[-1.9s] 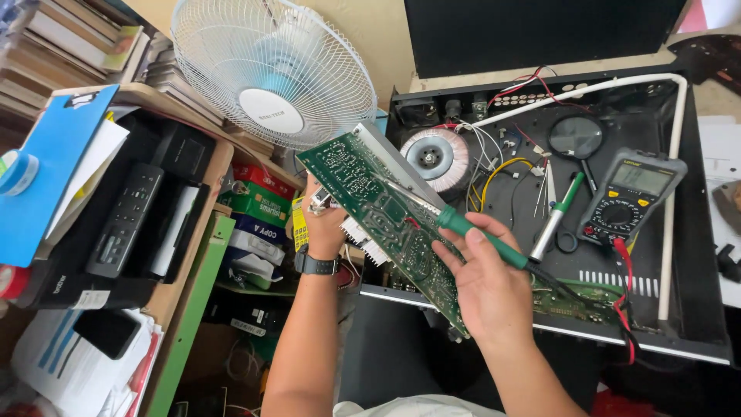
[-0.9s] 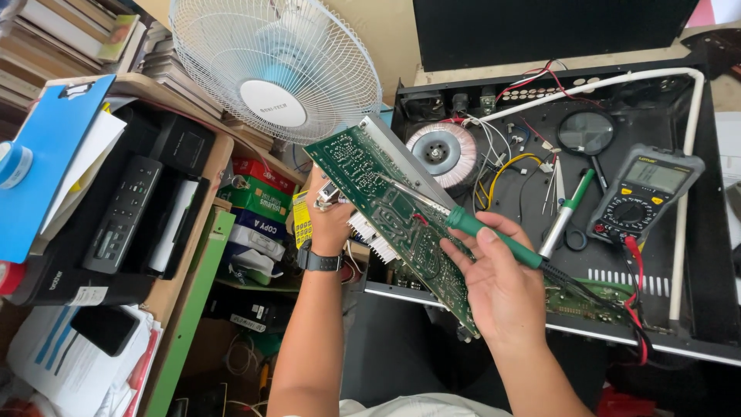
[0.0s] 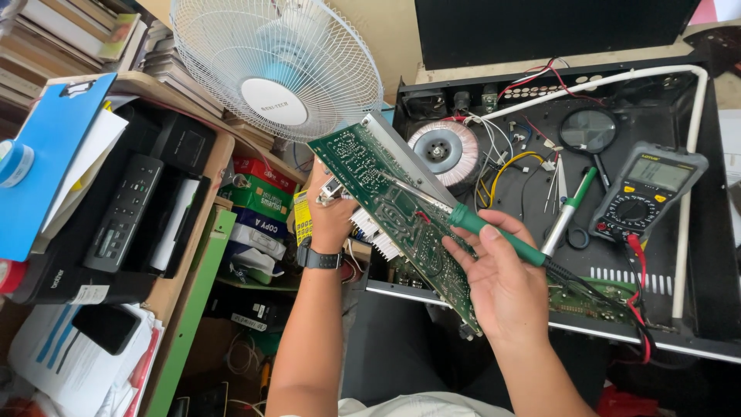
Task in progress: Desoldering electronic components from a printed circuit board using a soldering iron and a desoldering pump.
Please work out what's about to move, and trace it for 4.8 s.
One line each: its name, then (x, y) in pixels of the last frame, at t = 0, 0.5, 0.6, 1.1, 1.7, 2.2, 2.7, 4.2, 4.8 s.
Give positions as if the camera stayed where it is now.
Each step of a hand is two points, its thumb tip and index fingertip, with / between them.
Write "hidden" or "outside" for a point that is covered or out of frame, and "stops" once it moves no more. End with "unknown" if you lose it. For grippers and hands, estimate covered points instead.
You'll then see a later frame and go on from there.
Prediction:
left hand: (371, 177)/(350, 147) (377, 175)/(358, 153) (378, 179)/(361, 161) (372, 182)/(362, 171) stops
right hand: (485, 231)/(482, 215) (483, 230)/(481, 213) (483, 231)/(481, 214) (476, 233)/(476, 214) (470, 235)/(472, 216) (472, 239)/(474, 220) stops

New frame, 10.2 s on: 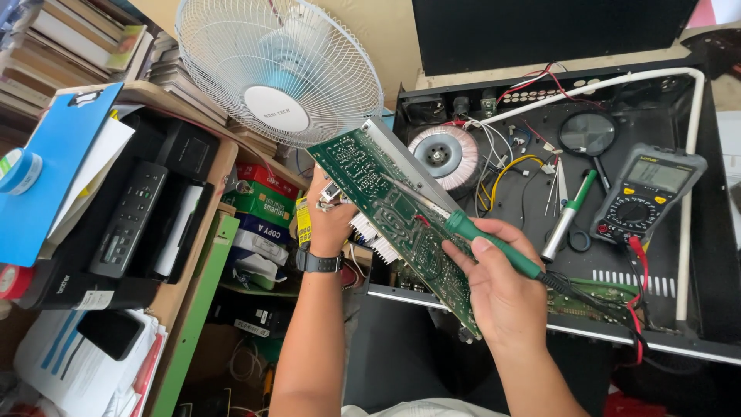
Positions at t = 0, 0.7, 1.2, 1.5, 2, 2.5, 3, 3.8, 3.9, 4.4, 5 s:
left hand: (365, 180)/(366, 168) (359, 180)/(346, 156) (348, 185)/(341, 169) (352, 185)/(348, 175) (352, 183)/(356, 184) (357, 184)/(360, 192) (358, 183)/(354, 203) (359, 183)/(363, 189) (357, 183)/(357, 202) (368, 185)/(358, 174) (363, 184)/(359, 173)

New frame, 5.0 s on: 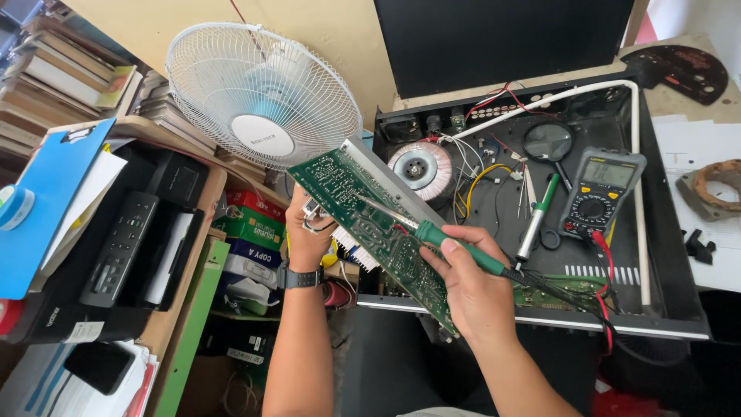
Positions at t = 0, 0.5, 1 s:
left hand: (345, 198)/(340, 188) (336, 198)/(341, 200) (337, 199)/(339, 212)
right hand: (444, 243)/(442, 230) (446, 244)/(442, 237) (460, 239)/(457, 231)

